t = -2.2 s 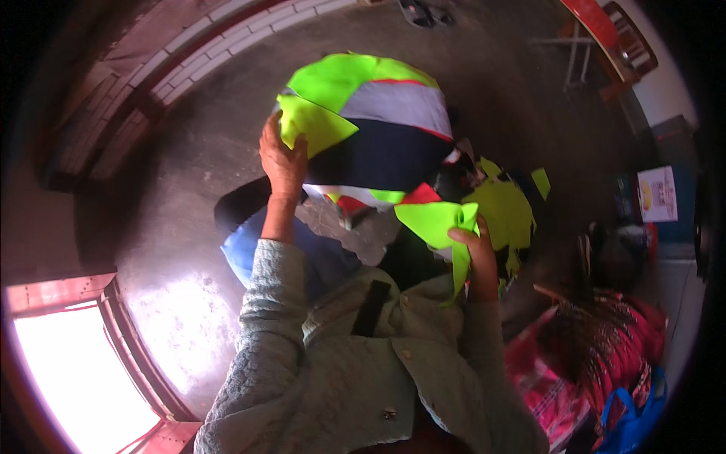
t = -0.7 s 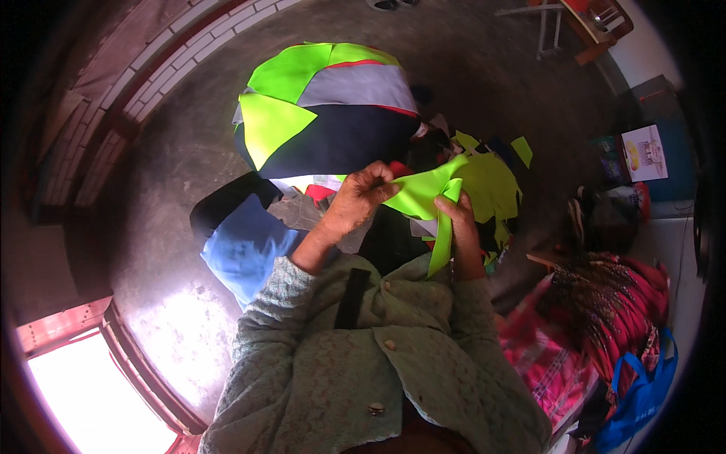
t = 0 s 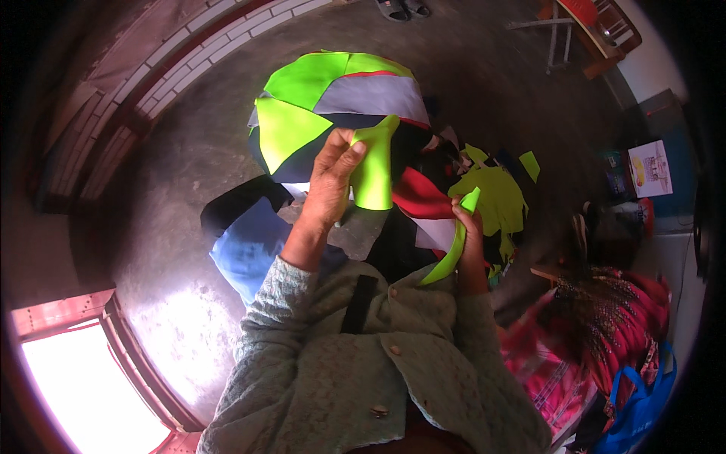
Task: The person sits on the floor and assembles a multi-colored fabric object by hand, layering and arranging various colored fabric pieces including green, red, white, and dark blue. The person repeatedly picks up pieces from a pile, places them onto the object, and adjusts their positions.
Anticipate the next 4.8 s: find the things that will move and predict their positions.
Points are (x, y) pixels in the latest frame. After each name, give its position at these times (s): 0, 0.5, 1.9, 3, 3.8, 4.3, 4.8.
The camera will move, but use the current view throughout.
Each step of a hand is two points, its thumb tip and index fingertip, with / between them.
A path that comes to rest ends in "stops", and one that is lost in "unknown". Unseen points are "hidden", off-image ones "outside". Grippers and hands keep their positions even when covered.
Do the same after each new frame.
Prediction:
broad neon green fabric piece: (373, 165) (352, 155) (330, 147) stops
pale pink fabric piece: (434, 234) (434, 234) (434, 233) (408, 134) (405, 134) (406, 137) (408, 142)
triangular neon green fabric piece: (456, 244) (455, 245) (454, 246) (455, 242) (455, 243) (455, 244) (475, 252)
red fabric piece: (421, 195) (419, 196) (425, 195) (426, 201) (427, 200) (427, 200) (453, 212)
left hand: (362, 143)/(361, 143) (326, 154)/(324, 155) (405, 205)/(404, 187) (382, 119)/(373, 102) (394, 147)/(394, 124) (382, 150)/(382, 133) (429, 217)/(431, 208)

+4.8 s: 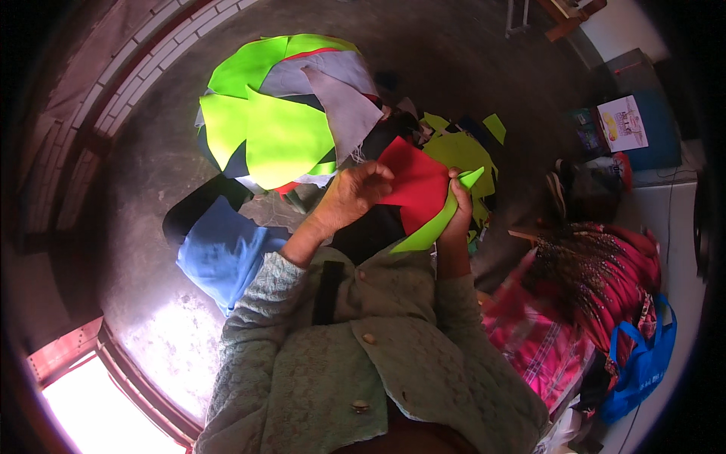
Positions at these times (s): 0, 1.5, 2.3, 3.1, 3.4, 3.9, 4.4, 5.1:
triangular neon green fabric piece: (440, 220) (324, 114) (295, 74) (289, 76) stops
red fabric piece: (414, 182) (396, 185) (395, 185) (395, 186) (397, 187) (397, 189) (398, 188) (413, 184)
left hand: (387, 190)/(389, 180) (313, 111)/(318, 114) (288, 93)/(284, 90) (285, 135)/(272, 128) (344, 95)/(322, 67) (344, 109)/(325, 78) (344, 109)/(325, 78) (400, 186)/(397, 162)
right hand: (454, 181)/(451, 173) (414, 181)/(417, 174) (409, 183)/(411, 176) (411, 181)/(413, 175) (412, 183)/(414, 177) (411, 181)/(412, 176) (411, 182)/(412, 176) (439, 187)/(443, 179)

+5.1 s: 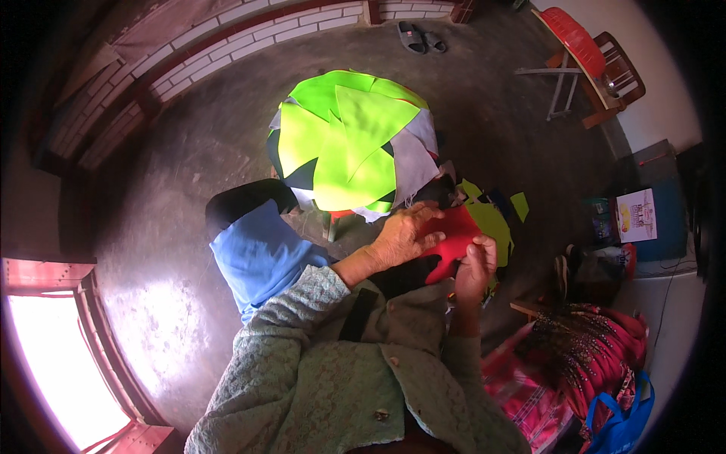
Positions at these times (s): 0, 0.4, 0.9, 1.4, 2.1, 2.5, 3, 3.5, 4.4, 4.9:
red fabric piece: (450, 238) (432, 258) (419, 230) (377, 215) (378, 209) stops
left hand: (439, 238)/(441, 216) (432, 224)/(452, 225) (402, 204)/(416, 199) (372, 186)/(380, 184) (372, 191)/(382, 183) (373, 190)/(387, 188) (374, 190)/(387, 187) (370, 187)/(382, 181) (367, 187)/(376, 179) (365, 187)/(374, 179)
right hand: (472, 246)/(475, 240) (467, 243)/(467, 232) (467, 227)/(465, 207) (398, 230)/(403, 212) (393, 235)/(392, 223) (392, 232)/(393, 228) stops

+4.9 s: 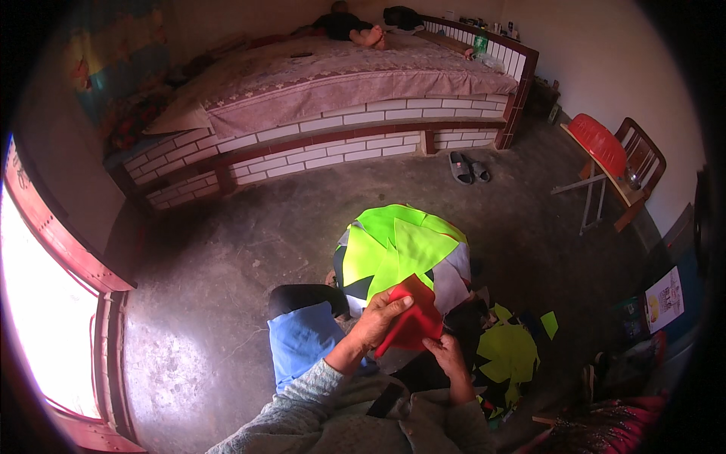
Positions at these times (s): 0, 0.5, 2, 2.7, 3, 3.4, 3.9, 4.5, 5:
red fabric piece: (414, 318) (414, 317) (383, 305) (380, 266) (380, 267) (380, 269) (378, 269) (375, 265) (372, 255)
left hand: (408, 300)/(416, 295) (409, 300)/(416, 295) (363, 279)/(366, 269) (348, 240)/(342, 230) (350, 246)/(345, 245) (349, 245)/(343, 244) (354, 245)/(349, 243) (347, 237)/(343, 237) (389, 258)/(387, 240)
right hand: (424, 339)/(425, 338) (424, 339)/(424, 337) (434, 330)/(435, 324) (408, 293)/(410, 294) (412, 286)/(414, 296) (416, 287)/(416, 297) (413, 290)/(416, 300) (412, 293)/(415, 306) (407, 293)/(410, 301)

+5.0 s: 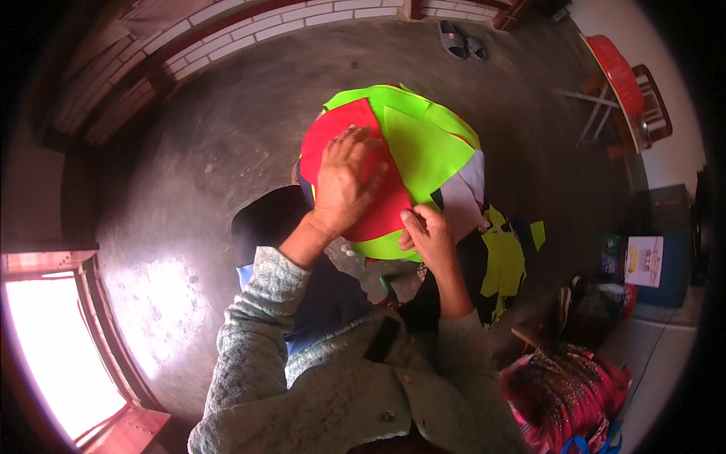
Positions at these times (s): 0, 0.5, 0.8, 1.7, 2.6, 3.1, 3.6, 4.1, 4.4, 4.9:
red fabric piece: (354, 165) (356, 149) stops
large neon green fabric piece: (504, 261) (504, 261) (504, 261) (504, 261) (505, 254) (519, 259) (537, 295) (516, 269) (494, 285) (451, 282)
notched neon green fabric piece: hidden hidden hidden hidden hidden hidden (510, 317) (477, 303) (458, 314) (452, 325)
left hand: (380, 168)/(377, 143) (393, 177)/(384, 140) (391, 176)/(383, 140) (388, 182)/(375, 143) unknown
right hand: (403, 214)/(406, 224) (398, 241)/(410, 216) (500, 272)/(503, 258) (475, 294)/(482, 293) (486, 278)/(502, 269) (515, 280)/(519, 275) (542, 304)/(539, 296) (516, 258)/(507, 246) (494, 279)/(482, 268) (467, 300)/(453, 273)

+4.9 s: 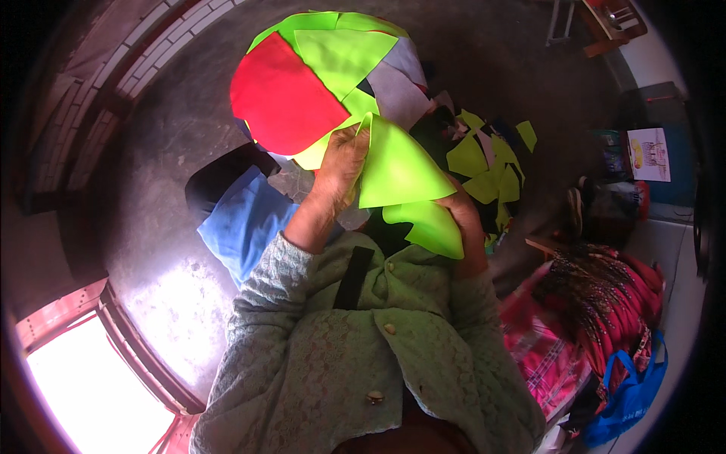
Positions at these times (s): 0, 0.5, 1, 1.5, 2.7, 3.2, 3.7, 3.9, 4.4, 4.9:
large neon green fabric piece: (399, 167) (387, 154) (352, 71) (342, 96) (343, 102) stops
notched neon green fabric piece: (431, 227) (420, 220) (415, 219) (414, 217) (417, 217) (418, 215) (420, 209) (421, 208) (412, 209) (388, 197)
left hand: (373, 126)/(386, 135) (352, 116)/(372, 122) (323, 75)/(335, 73) (334, 125)/(339, 117) (370, 205)/(372, 196) (388, 132)/(386, 93) (390, 174)/(389, 162) (408, 192)/(410, 174) (400, 188)/(402, 177) (371, 165)/(371, 156)
right hand: (436, 192)/(417, 169) (423, 203)/(406, 183) (420, 202)/(409, 188) (419, 202)/(408, 186) (420, 201)/(407, 187) (421, 200)/(408, 186) (425, 184)/(409, 173) (427, 181)/(412, 170) (428, 193)/(407, 164) (419, 195)/(405, 163)

